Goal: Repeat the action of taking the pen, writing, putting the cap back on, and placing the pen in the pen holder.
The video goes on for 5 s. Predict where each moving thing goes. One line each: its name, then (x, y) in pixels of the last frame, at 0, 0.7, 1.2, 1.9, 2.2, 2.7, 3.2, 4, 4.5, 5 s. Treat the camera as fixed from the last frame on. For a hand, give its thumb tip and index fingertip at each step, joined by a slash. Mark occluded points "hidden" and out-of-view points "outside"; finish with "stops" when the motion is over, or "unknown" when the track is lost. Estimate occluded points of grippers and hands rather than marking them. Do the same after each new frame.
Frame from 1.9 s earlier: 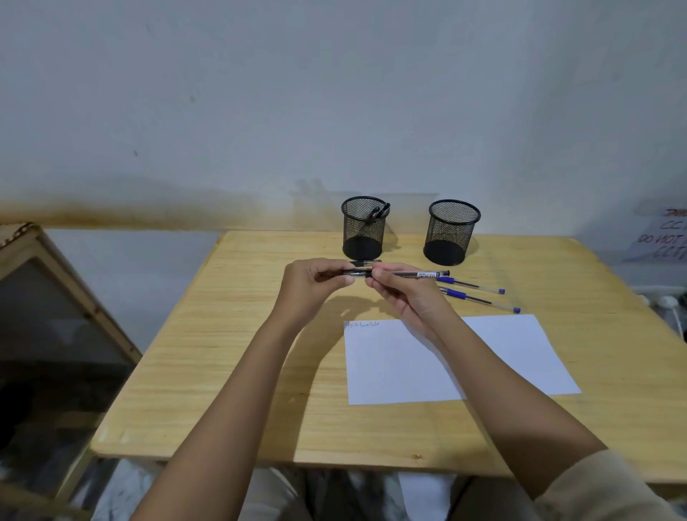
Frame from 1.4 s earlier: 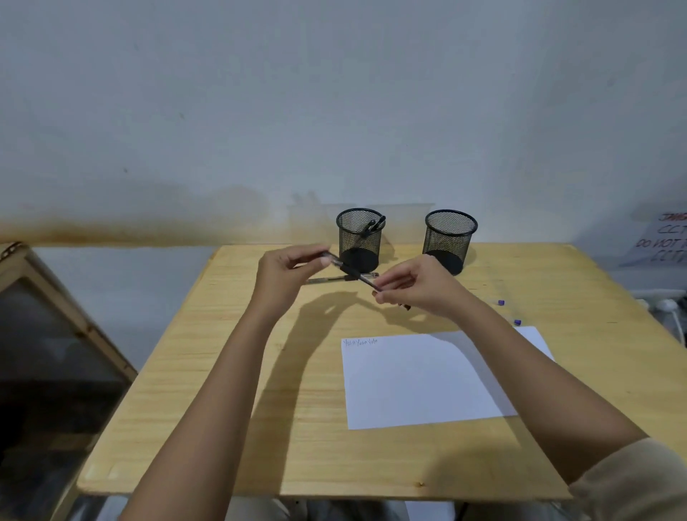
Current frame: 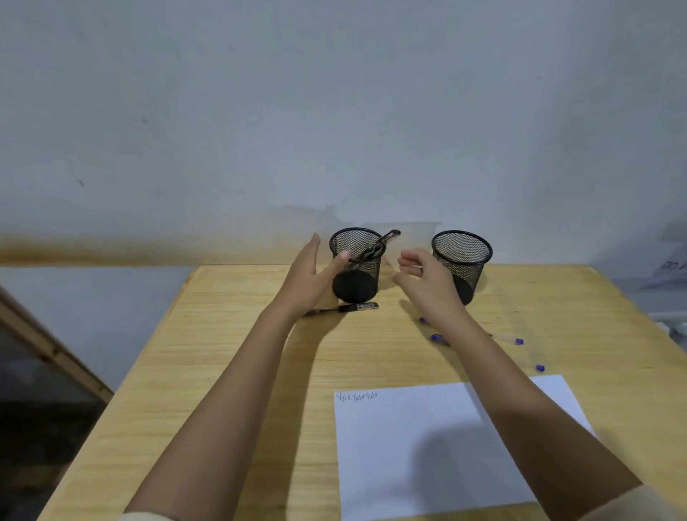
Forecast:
black gel pen: (338, 309) (323, 309) (349, 290) (396, 309) (395, 316) (441, 332) (432, 352) (422, 375) stops
black pen cap: (366, 306) (349, 316) (335, 323) (346, 324) (348, 330) (296, 354) (314, 349) (309, 354) stops
left hand: (347, 254)/(322, 234) (291, 343)/(259, 312) (293, 339)/(277, 314) (347, 338)/(347, 326) (340, 340)/(343, 333) (295, 364)/(295, 358) (322, 355)/(319, 345) (363, 418)/(356, 369) stops
right hand: (393, 273)/(397, 254) (343, 308)/(340, 298) (340, 309)/(342, 306) (362, 323)/(374, 312) (361, 333)/(368, 324) (389, 333)/(403, 328) (378, 352)/(390, 351) (380, 379)/(400, 383) stops

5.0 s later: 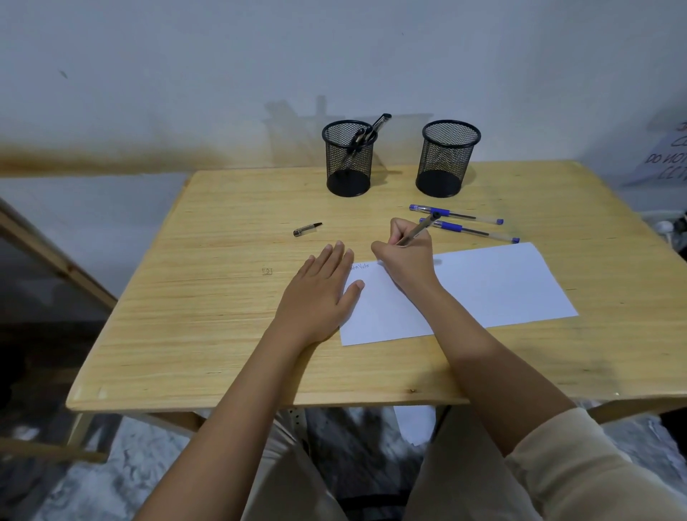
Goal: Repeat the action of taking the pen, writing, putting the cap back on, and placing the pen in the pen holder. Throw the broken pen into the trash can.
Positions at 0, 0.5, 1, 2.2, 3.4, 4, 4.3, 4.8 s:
black gel pen: (411, 235) (413, 229) (412, 215) (580, 145) outside hidden hidden hidden
black pen cap: (307, 229) (307, 229) (322, 223) (513, 154) outside hidden hidden hidden
left hand: (358, 278)/(349, 243) (336, 253)/(329, 245) (327, 224)/(323, 225) (521, 161)/(526, 145) outside outside outside outside
right hand: (376, 249)/(392, 247) (380, 228)/(378, 219) (385, 215)/(382, 212) (547, 151)/(549, 140) outside outside outside outside

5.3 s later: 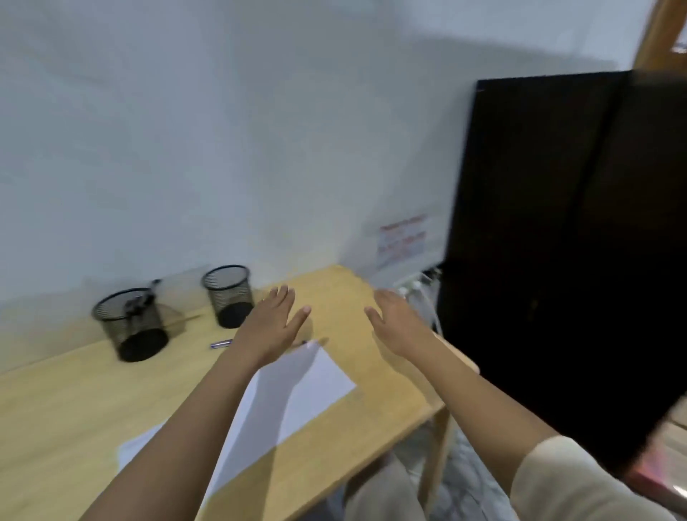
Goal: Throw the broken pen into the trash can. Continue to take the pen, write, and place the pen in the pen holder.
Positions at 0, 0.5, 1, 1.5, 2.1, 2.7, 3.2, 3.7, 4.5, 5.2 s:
blue gel pen: (271, 349) (267, 350) (234, 346) (168, 351) (152, 338) (193, 340) (198, 339) (248, 328) (217, 369) (210, 375)
blue pen cap: hidden (231, 356) (192, 355) (112, 366) (92, 363) (136, 371) (146, 373) (64, 419) (87, 422) (87, 422)
left hand: (306, 308)/(291, 286) (99, 419)/(67, 404) (95, 419)/(74, 402) (96, 370)/(114, 370) (77, 374)/(78, 362) (125, 381)/(131, 369) (136, 381)/(145, 377) (67, 426)/(67, 424) (154, 459)/(137, 421) (154, 458)/(137, 419)
right hand: (369, 307)/(376, 296) (244, 349)/(241, 355) (201, 351)/(197, 353) (125, 363)/(122, 363) (168, 332)/(164, 324) (153, 363)/(151, 355) (158, 364)/(156, 357) (207, 345)/(210, 342) (169, 408)/(182, 397) (168, 409)/(178, 402)

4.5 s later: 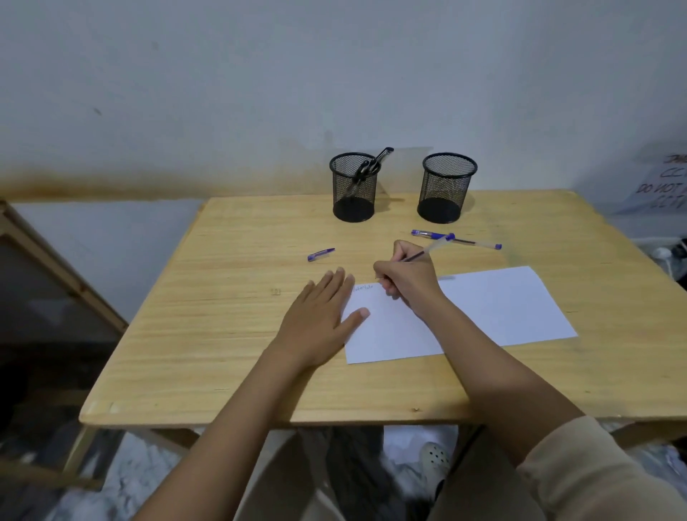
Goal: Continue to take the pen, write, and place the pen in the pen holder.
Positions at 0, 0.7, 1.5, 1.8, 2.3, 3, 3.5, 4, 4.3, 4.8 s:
blue gel pen: (420, 255) (410, 258) (414, 257) (413, 257) (431, 260) (432, 244) (435, 229) (449, 224) (449, 215) (468, 208)
blue pen cap: (320, 255) (320, 255) (320, 255) (320, 255) (320, 255) (324, 253) (366, 226) (382, 220) (400, 220) (418, 208)
left hand: (363, 307)/(351, 271) (363, 306)/(351, 269) (362, 306)/(350, 269) (363, 306)/(350, 269) (362, 307)/(350, 269) (324, 254)/(321, 253) (363, 234)/(367, 224) (378, 228)/(382, 217) (395, 227)/(403, 214) (411, 217)/(419, 202)
right hand: (378, 271)/(395, 267) (376, 271)/(389, 270) (380, 275)/(394, 271) (382, 274)/(396, 271) (387, 252)/(398, 253) (397, 245)/(395, 241) (404, 227)/(400, 225) (418, 221)/(414, 218) (420, 218)/(418, 211) (437, 212)/(434, 201)

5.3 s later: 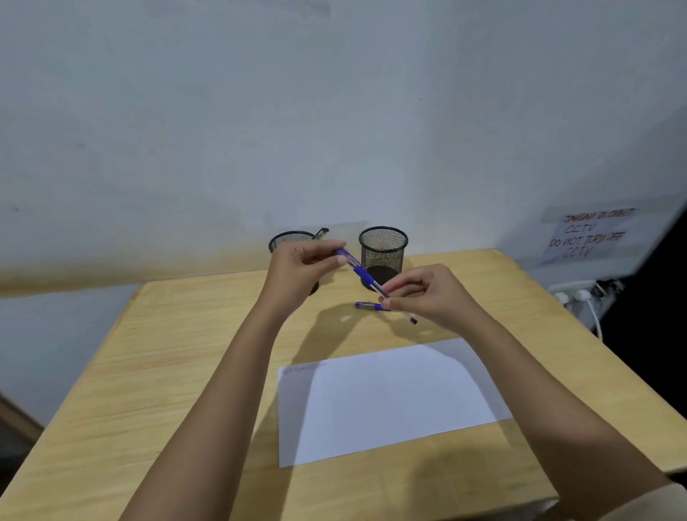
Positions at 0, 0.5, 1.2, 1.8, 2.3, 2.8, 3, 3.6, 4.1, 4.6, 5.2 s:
blue gel pen: (376, 286) (450, 215) (397, 243) (392, 248) stops
blue pen cap: (348, 259) (483, 201) (408, 228) (407, 237) stops
blue gel pen: (386, 307) (386, 307) (386, 307) (396, 308) (385, 301) (397, 287) (470, 274) (380, 315) (365, 333) stops
blue pen cap: (366, 305) (366, 305) (366, 305) (366, 304) (353, 300) (350, 292) (257, 290) (279, 335) stops
left hand: (345, 258)/(347, 241) (389, 249)/(361, 231) (391, 247)/(362, 228) (368, 319)/(351, 288) (360, 300)/(359, 297) (359, 299)/(366, 293) (266, 299)/(272, 290) (283, 336)/(281, 329) (325, 390)/(313, 347) stops
right hand: (383, 307)/(381, 295) (431, 215)/(436, 215) (399, 235)/(402, 226) (399, 309)/(395, 299) (395, 300)/(387, 299) (367, 298)/(366, 291) (432, 272)/(433, 270) (338, 323)/(343, 319) (324, 346)/(341, 342) (328, 351)/(347, 346) (333, 350)/(350, 346)

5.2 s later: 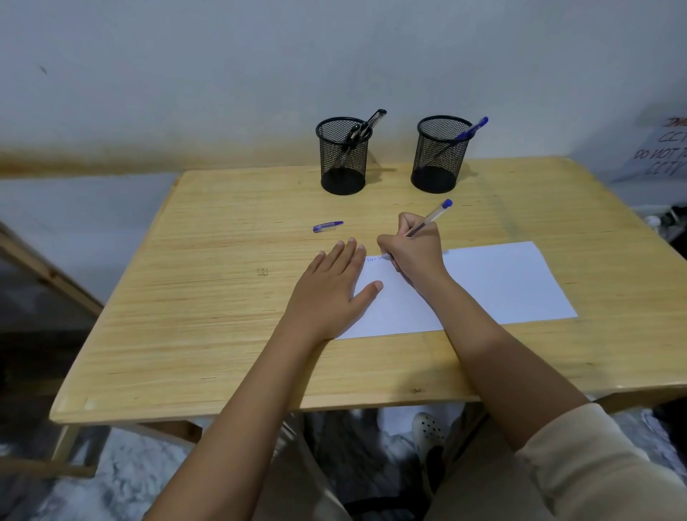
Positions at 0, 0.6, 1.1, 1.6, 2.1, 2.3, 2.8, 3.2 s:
blue gel pen: (419, 227) (420, 226) (437, 231) (431, 219) (428, 206) (432, 204) (455, 190) (441, 189)
blue pen cap: (327, 226) (327, 226) (327, 226) (330, 223) (345, 214) (360, 207) (400, 195) (400, 174)
left hand: (376, 279)/(362, 239) (375, 278)/(361, 238) (375, 278)/(360, 239) (338, 238)/(324, 212) (341, 220)/(341, 216) (360, 214)/(361, 207) (401, 204)/(401, 190) (395, 181)/(398, 166)
right hand: (384, 244)/(404, 239) (386, 243)/(403, 242) (396, 235)/(416, 239) (401, 214)/(397, 207) (398, 204)/(395, 203) (402, 199)/(399, 199) (426, 191)/(423, 185) (461, 208)/(461, 195)

